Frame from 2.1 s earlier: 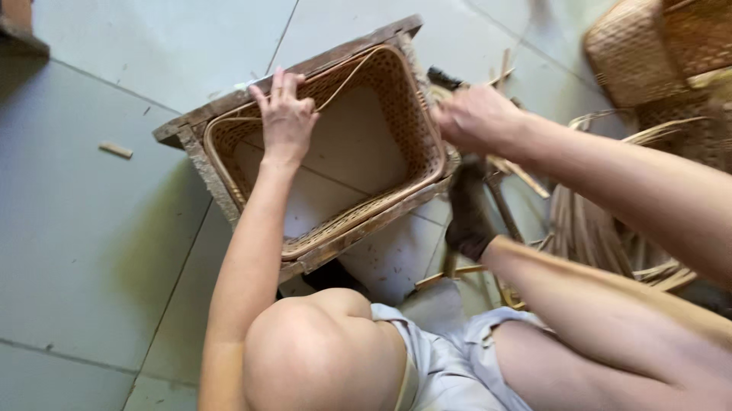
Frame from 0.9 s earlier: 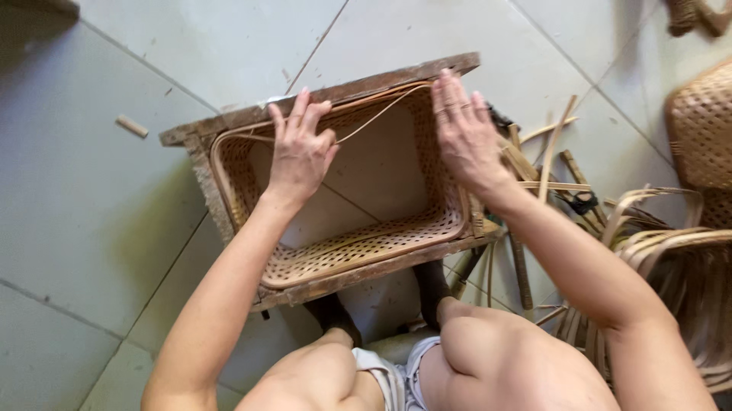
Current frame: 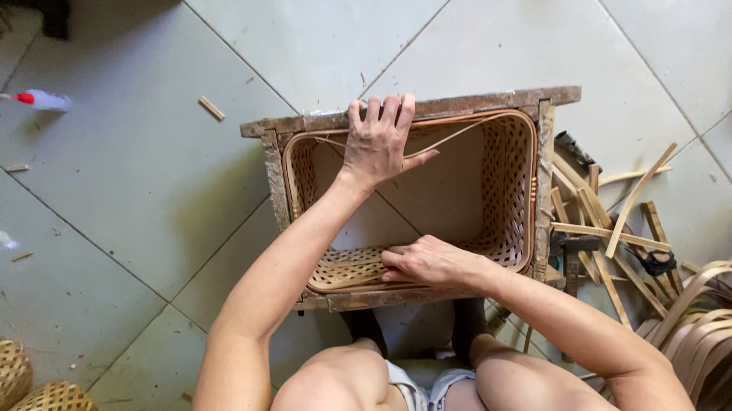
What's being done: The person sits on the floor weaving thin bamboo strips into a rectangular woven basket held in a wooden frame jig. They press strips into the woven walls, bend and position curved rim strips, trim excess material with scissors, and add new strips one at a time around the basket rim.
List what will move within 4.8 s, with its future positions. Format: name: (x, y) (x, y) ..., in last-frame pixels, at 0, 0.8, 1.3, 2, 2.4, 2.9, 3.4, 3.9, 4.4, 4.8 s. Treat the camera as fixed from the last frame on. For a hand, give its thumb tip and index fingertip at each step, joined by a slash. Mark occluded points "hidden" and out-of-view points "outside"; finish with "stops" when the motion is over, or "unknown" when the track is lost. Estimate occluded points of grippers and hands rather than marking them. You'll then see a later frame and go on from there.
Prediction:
rectangular woven basket: (409, 200) (405, 203) (405, 202) (403, 202) (397, 197) (394, 206) (418, 195) stops
left hand: (437, 150)/(405, 95) (436, 141)/(405, 105) (437, 141)/(405, 108) (437, 141)/(404, 107) (427, 230)/(431, 195) (425, 276)/(432, 264) (426, 290)/(434, 247) (425, 289)/(433, 256) (433, 277)/(437, 256) (424, 290)/(426, 267)
right hand: (386, 278)/(399, 265) (383, 278)/(397, 264) (382, 278)/(396, 263) (383, 278)/(396, 263) (510, 277)/(510, 267) (524, 277)/(525, 268) (322, 210)/(331, 202) (304, 209)/(317, 204) (302, 208)/(315, 205) (295, 212)/(304, 211)

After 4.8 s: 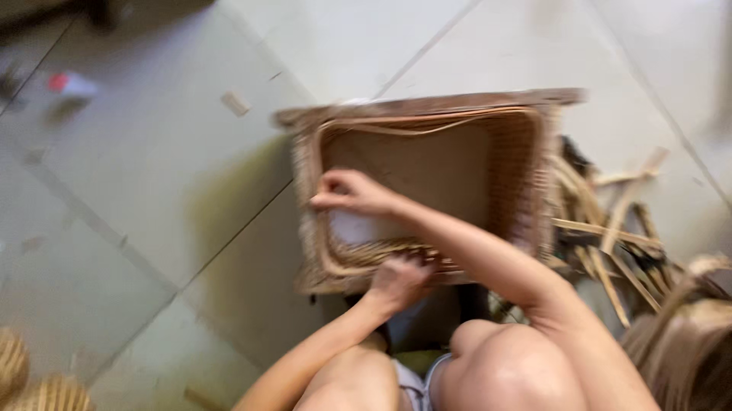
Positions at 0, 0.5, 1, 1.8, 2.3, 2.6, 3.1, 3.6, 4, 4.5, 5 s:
wooden frame jig: (429, 188) (429, 188) (402, 157) (406, 216) (412, 244) stops
rectangular woven basket: (429, 188) (368, 152) (368, 142) (404, 205) (413, 243) stops
wide bamboo strip: (606, 283) (606, 283) (585, 273) outside (553, 296) (501, 260) (501, 242) (423, 202) (417, 200) (431, 215) (432, 213)
left hand: (431, 284)/(434, 261) (356, 258)/(382, 215) (418, 268)/(429, 220) (446, 330)/(440, 307) (528, 291)/(523, 247) (536, 285)/(533, 261) (532, 278)/(534, 259) (486, 239)/(480, 226) (480, 237)/(479, 233) (464, 228)/(456, 240) (417, 306)/(423, 291)
right hand: (314, 201)/(321, 202) (626, 212)/(627, 209) (581, 290)/(591, 290) outside (480, 169)/(484, 162) (445, 184)/(460, 174) (445, 171)/(463, 165) (384, 151)/(385, 141) (380, 159)/(379, 148) (603, 174)/(601, 154) (615, 288)/(621, 280)

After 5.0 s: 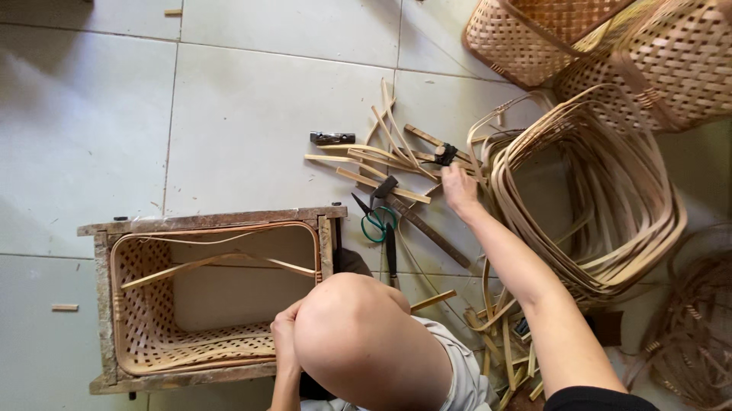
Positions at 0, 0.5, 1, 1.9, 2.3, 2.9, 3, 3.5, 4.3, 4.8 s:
wooden frame jig: (217, 299) (217, 299) (217, 299) (217, 299) (217, 299) (217, 299) (217, 299) (207, 293) (129, 253) (137, 227)
rectangular woven basket: (217, 299) (217, 299) (217, 299) (217, 299) (217, 299) (217, 299) (217, 299) (213, 280) (167, 228) (198, 214)
thin pale bamboo strip: (400, 137) (408, 178) (356, 166) (165, 312) (208, 285) (208, 279) (208, 274) (180, 218) stops
left hand: (309, 312)/(309, 297) (320, 298)/(314, 286) (278, 276)/(266, 258) (312, 273)/(306, 262) (302, 258)/(299, 251) (300, 244)/(289, 239) (295, 243)/(287, 239) (196, 338)/(179, 318) (147, 346)/(143, 329) (159, 309)/(156, 314)
right hand: (443, 175)/(442, 167) (459, 216)/(454, 203) (326, 102)/(304, 102) (105, 307)/(125, 292) (176, 264)/(172, 258) (195, 272)/(165, 258) (215, 279)/(192, 264) (339, 335)/(307, 321) (289, 237)/(279, 225) (223, 275)/(222, 271)

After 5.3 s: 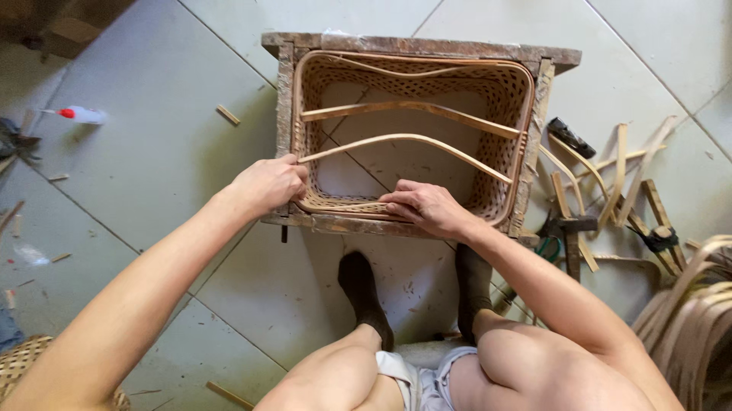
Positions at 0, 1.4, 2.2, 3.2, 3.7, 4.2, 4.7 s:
rectangular woven basket: (412, 137) (398, 182) (390, 183) stops
hammer with wooden handle: (572, 245) (572, 245) (583, 290) (700, 213) (565, 278) (545, 289) (594, 282)
left hand: (295, 196)/(292, 197) (434, 279)/(435, 240) (427, 284)/(429, 243) stops
right hand: (390, 208)/(383, 200) (661, 81)/(650, 77) (569, 236)/(585, 226) (664, 223)/(701, 219) (541, 283)/(546, 263) (528, 290)/(531, 258) (560, 268)/(567, 261)

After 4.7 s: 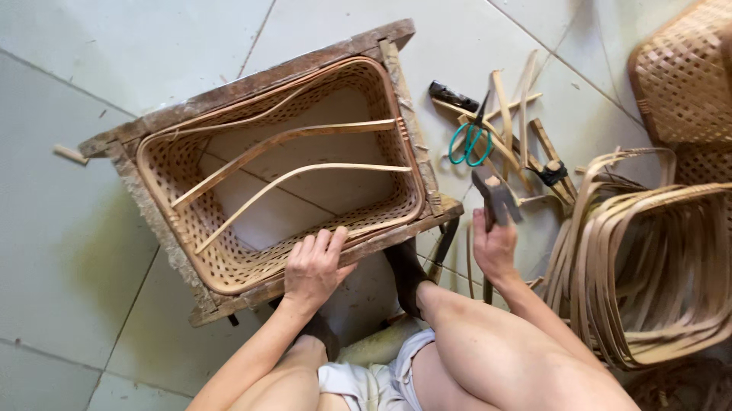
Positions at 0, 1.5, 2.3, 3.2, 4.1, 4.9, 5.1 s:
curved bamboo strip: (525, 105) (550, 108) (384, 142) (407, 83) (386, 67) stops
hammer with wooden handle: (494, 223) (465, 237) stops
left hand: (351, 267)/(342, 229) (360, 261)/(350, 224) (359, 259)/(351, 228) (288, 103)/(301, 79) (317, 76)/(309, 74) stops
right hand: (474, 217)/(479, 208) (562, 120)/(567, 117) (370, 68)/(357, 77) (361, 75)/(332, 55) (348, 62)/(348, 59) (345, 70)/(343, 59) (345, 69)/(330, 63)

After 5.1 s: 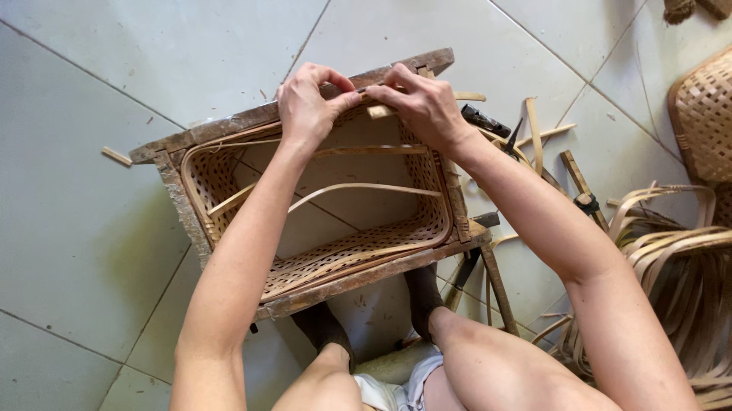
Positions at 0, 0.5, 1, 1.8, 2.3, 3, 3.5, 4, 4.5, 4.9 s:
curved bamboo strip: (426, 103) (436, 99) (418, 88) (412, 90) (410, 91) (406, 92) (417, 93) (440, 93) (437, 110) (409, 164)
left hand: (356, 100)/(347, 92) (335, 114)/(352, 94) (329, 114)/(322, 115) (326, 124)/(326, 120) (325, 125)/(327, 121) (323, 134)/(330, 122) (326, 131)/(330, 121) (328, 116)/(327, 116) (390, 261)/(382, 237) (385, 280)/(381, 248)
right hand: (382, 94)/(368, 87) (391, 100)/(371, 84) (363, 87)/(368, 79) (366, 96)/(361, 93) (365, 100)/(359, 92) (365, 97)/(356, 96) (372, 99)/(358, 94) (386, 100)/(362, 90) (421, 55)/(402, 67) (396, 99)/(387, 106)

